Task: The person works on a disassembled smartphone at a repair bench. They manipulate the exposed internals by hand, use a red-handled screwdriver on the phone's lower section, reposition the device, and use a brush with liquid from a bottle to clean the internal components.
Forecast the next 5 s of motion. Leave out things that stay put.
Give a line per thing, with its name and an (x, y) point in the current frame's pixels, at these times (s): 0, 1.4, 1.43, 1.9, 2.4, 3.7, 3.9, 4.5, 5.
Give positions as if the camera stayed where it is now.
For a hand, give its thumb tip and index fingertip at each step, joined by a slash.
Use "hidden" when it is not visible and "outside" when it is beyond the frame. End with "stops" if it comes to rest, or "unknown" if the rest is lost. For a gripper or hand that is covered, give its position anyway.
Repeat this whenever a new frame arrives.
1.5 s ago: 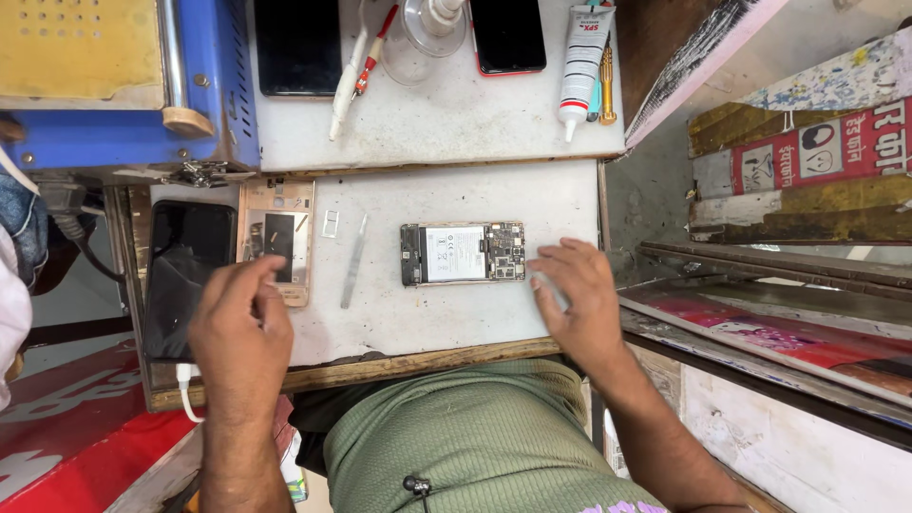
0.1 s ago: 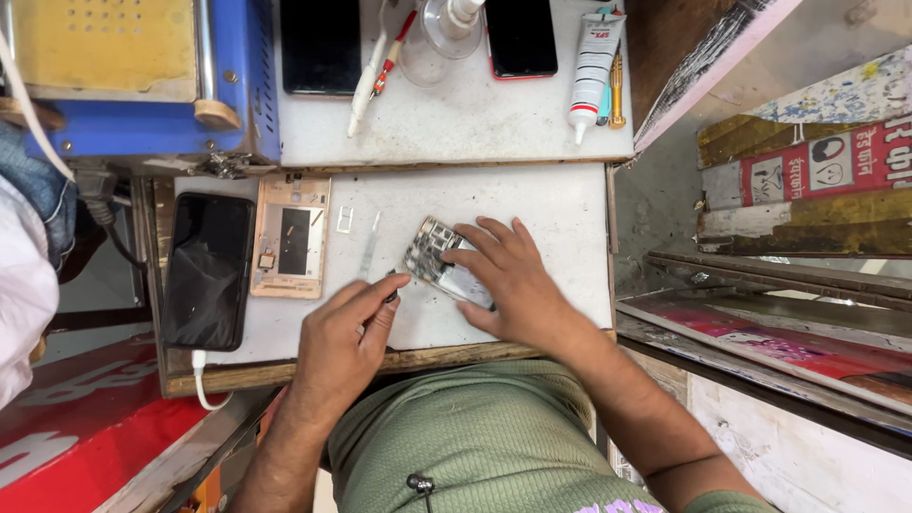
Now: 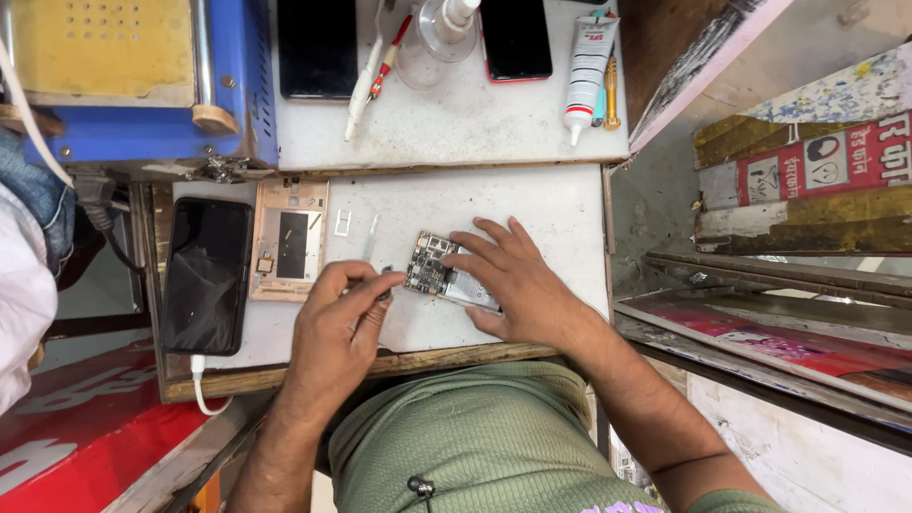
disassembled smartphone with exposed battery: (462, 278) (445, 268) (445, 268) (438, 263) (439, 258) (442, 265) (444, 261) (447, 258) (452, 254)
small black phone component: (386, 285) (421, 250) (421, 250) (415, 255) (415, 253) (384, 264) (379, 265) (393, 263) (404, 262)
left hand: (389, 297)/(399, 270) (417, 260)/(419, 228) (416, 264)/(418, 230) (413, 280)/(413, 243) (414, 283)/(400, 263) (394, 246)/(387, 240) (397, 253)/(391, 248) (406, 255)/(408, 244) (426, 251)/(427, 242)
right hand: (472, 314)/(447, 262) (447, 309)/(438, 256) (447, 309)/(438, 256) (441, 301)/(425, 245) (438, 299)/(423, 250) (441, 310)/(414, 284) (442, 303)/(421, 281) (450, 299)/(428, 273) (453, 295)/(434, 269)

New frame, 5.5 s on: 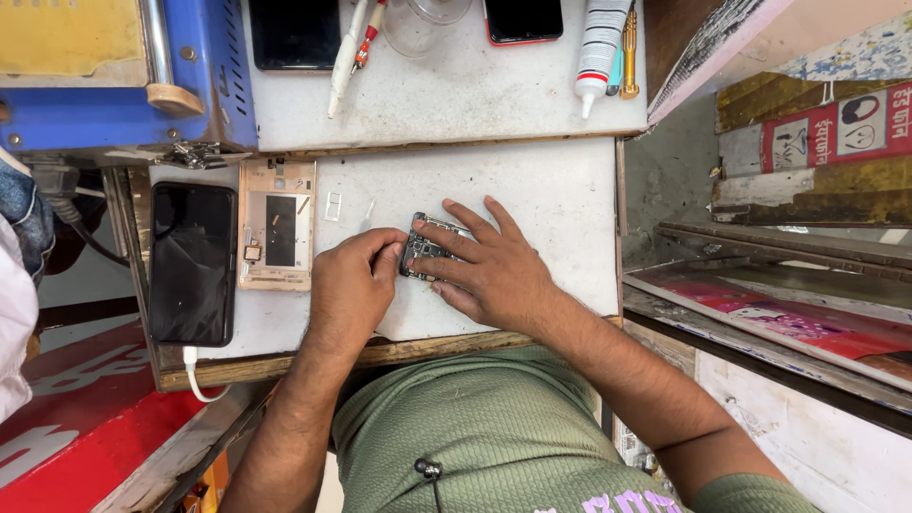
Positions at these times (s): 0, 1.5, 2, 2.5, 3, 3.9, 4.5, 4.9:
disassembled smartphone with exposed battery: (437, 248) (435, 251) (430, 252) (425, 251) (448, 255) (453, 258) (461, 247) (472, 246)
left hand: (400, 245)/(400, 235) (401, 252)/(400, 235) (392, 274)/(393, 253) (389, 274)/(396, 233) (387, 272)/(405, 216) (372, 269)/(377, 230) (384, 291)/(393, 250) (380, 291)/(394, 254)
right hand: (440, 294)/(414, 266) (437, 295)/(415, 269) (430, 290)/(411, 252) (432, 290)/(414, 245) (443, 264)/(445, 218) (518, 314)/(530, 245) (491, 304)/(471, 260) (417, 305)/(406, 276)

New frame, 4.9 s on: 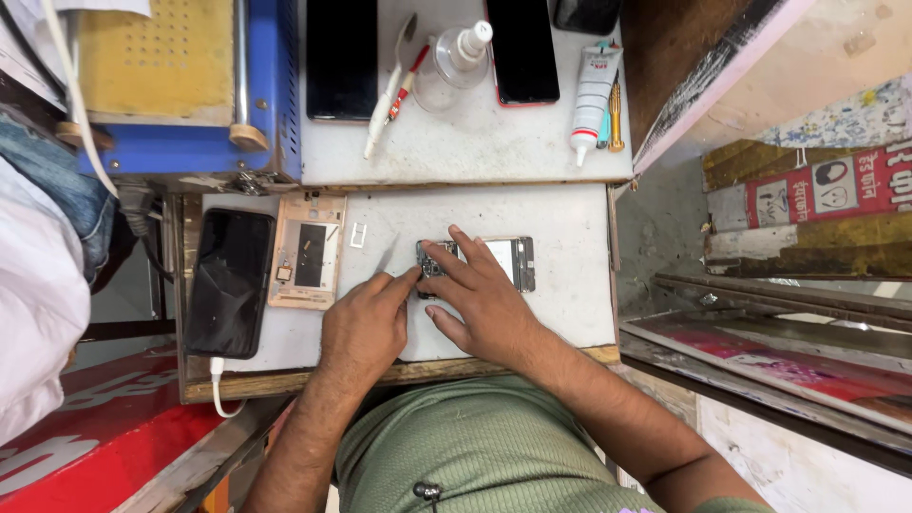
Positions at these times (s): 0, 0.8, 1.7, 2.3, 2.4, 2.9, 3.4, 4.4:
disassembled smartphone with exposed battery: (482, 265) (471, 262) (465, 266) (448, 262) stops
left hand: (400, 302)/(414, 268) (301, 273)/(297, 257) (461, 339)/(446, 298) (422, 286)/(407, 243) (418, 298)/(403, 256) (448, 324)/(415, 269) (403, 322)/(398, 291) (256, 285)/(253, 273)
right hand: (433, 314)/(425, 287) (422, 295)/(413, 276) (538, 276)/(515, 241) (465, 353)/(457, 334) (479, 317)/(475, 298) (486, 236)/(488, 220) (473, 273)/(470, 241) (452, 331)/(381, 324)

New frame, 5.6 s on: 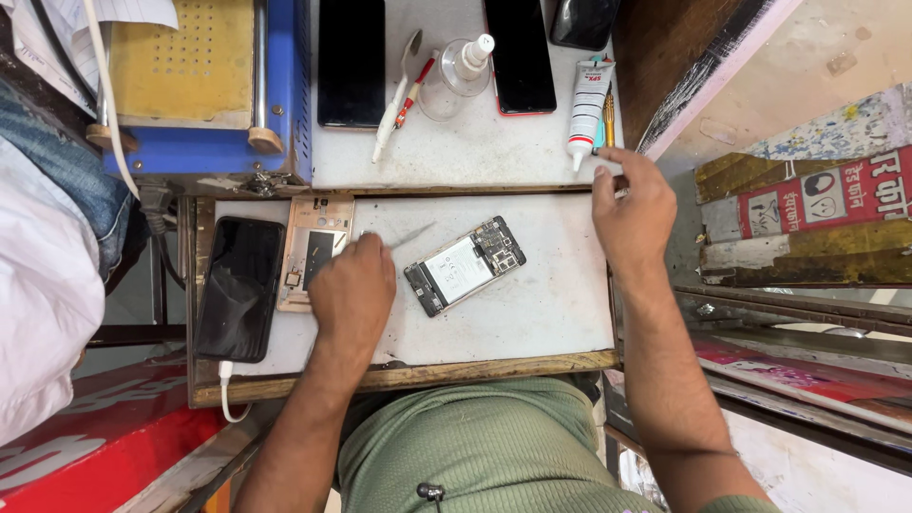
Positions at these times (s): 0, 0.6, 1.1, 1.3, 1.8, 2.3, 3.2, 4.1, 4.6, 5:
red-handled screwdriver: (415, 91) (415, 91) (415, 91) (405, 98) (469, 160) (473, 279) (268, 307) (288, 260) (304, 258) (349, 247)
gold phone back cover: (315, 252) (315, 252) (315, 252) (315, 252) (315, 252) (336, 251) (340, 240) stops
clear spray bottle: (466, 67) (466, 67) (467, 36) (472, 63) stops
left hand: (387, 252)/(374, 256) (404, 306)/(398, 296) (396, 310)/(391, 300) (394, 310)/(391, 299) (354, 302)/(331, 292) (366, 300)/(357, 298) (279, 298)/(262, 290) (307, 250)/(249, 230) (325, 253)/(266, 227) (373, 247)/(310, 215)
right hand: (601, 169)/(607, 151) (454, 109)/(523, 21) (465, 60)/(487, 6) (405, 104)/(403, 79) (461, 175)/(475, 176) (469, 293)/(475, 290) (432, 334)/(427, 325) (429, 348)/(418, 340) (449, 336)/(434, 334) (440, 327)/(419, 302)

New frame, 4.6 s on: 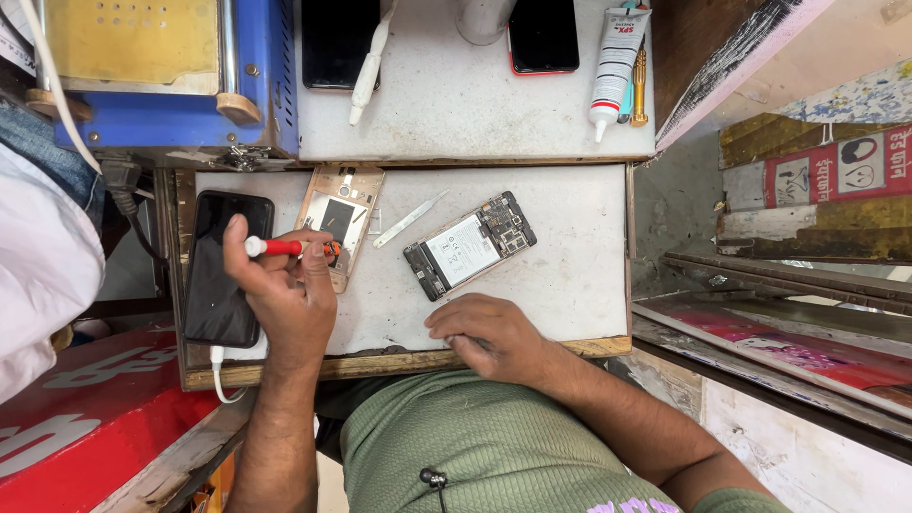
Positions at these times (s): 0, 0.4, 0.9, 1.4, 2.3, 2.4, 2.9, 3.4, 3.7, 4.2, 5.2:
red-handled screwdriver: (295, 248) (346, 234) (363, 262) (335, 276) (384, 241) (384, 240) (389, 239) hidden hidden hidden hidden
left hand: (317, 243)/(248, 217) (371, 236)/(299, 201) (381, 261)/(372, 251) (357, 275)/(346, 264) (406, 243)/(341, 200) (409, 243)/(344, 201) (412, 244)/(349, 204) (443, 271)/(434, 260) (438, 282)/(449, 256) (429, 274)/(445, 242) (431, 285)/(449, 250)
right hand: (455, 334)/(439, 333) (445, 322)/(422, 297) (442, 315)/(429, 295) (443, 318)/(430, 300) (438, 329)/(431, 303) (438, 329)/(431, 303) (438, 328)/(431, 303) (442, 326)/(441, 306) stops

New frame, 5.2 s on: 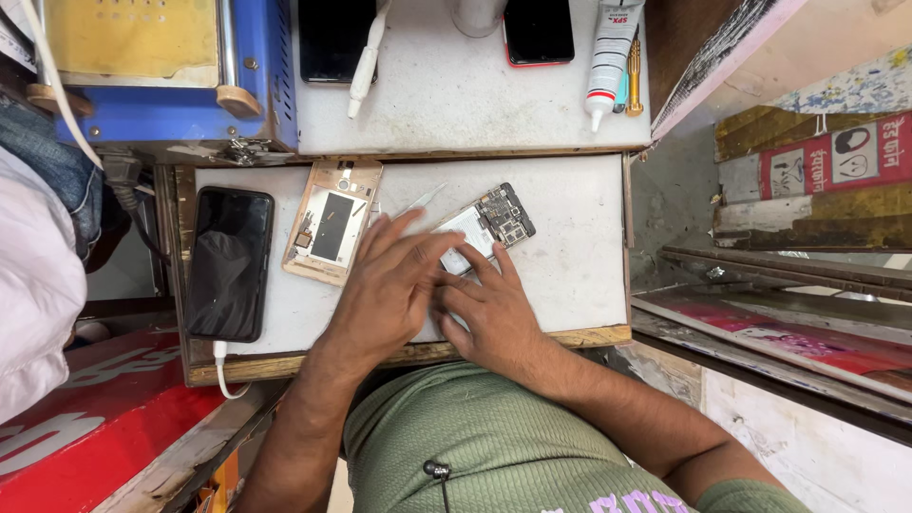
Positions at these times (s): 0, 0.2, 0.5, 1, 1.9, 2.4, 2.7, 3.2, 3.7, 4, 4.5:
red-handled screwdriver: hidden hidden (376, 257) (334, 274) (405, 288) (427, 310) (422, 310) (403, 296) (412, 294) (428, 290) hidden
left hand: (433, 271)/(451, 235) (442, 271)/(468, 240) (397, 251)/(384, 239) (352, 267)/(303, 246) (427, 293)/(375, 252) (448, 310)/(406, 293) (442, 309)/(403, 295) (427, 294)/(387, 276) (435, 295)/(401, 276) (429, 304)/(453, 280) (427, 291)/(447, 255)
right hand: (446, 319)/(439, 298) (446, 318)/(437, 294) (449, 322)/(435, 299) (467, 301)/(456, 289) (457, 312)/(458, 298) (459, 315)/(462, 303) (452, 316)/(452, 295) (451, 311)/(443, 294) (451, 311)/(445, 294) (452, 314)/(445, 294) (449, 314)/(439, 288)

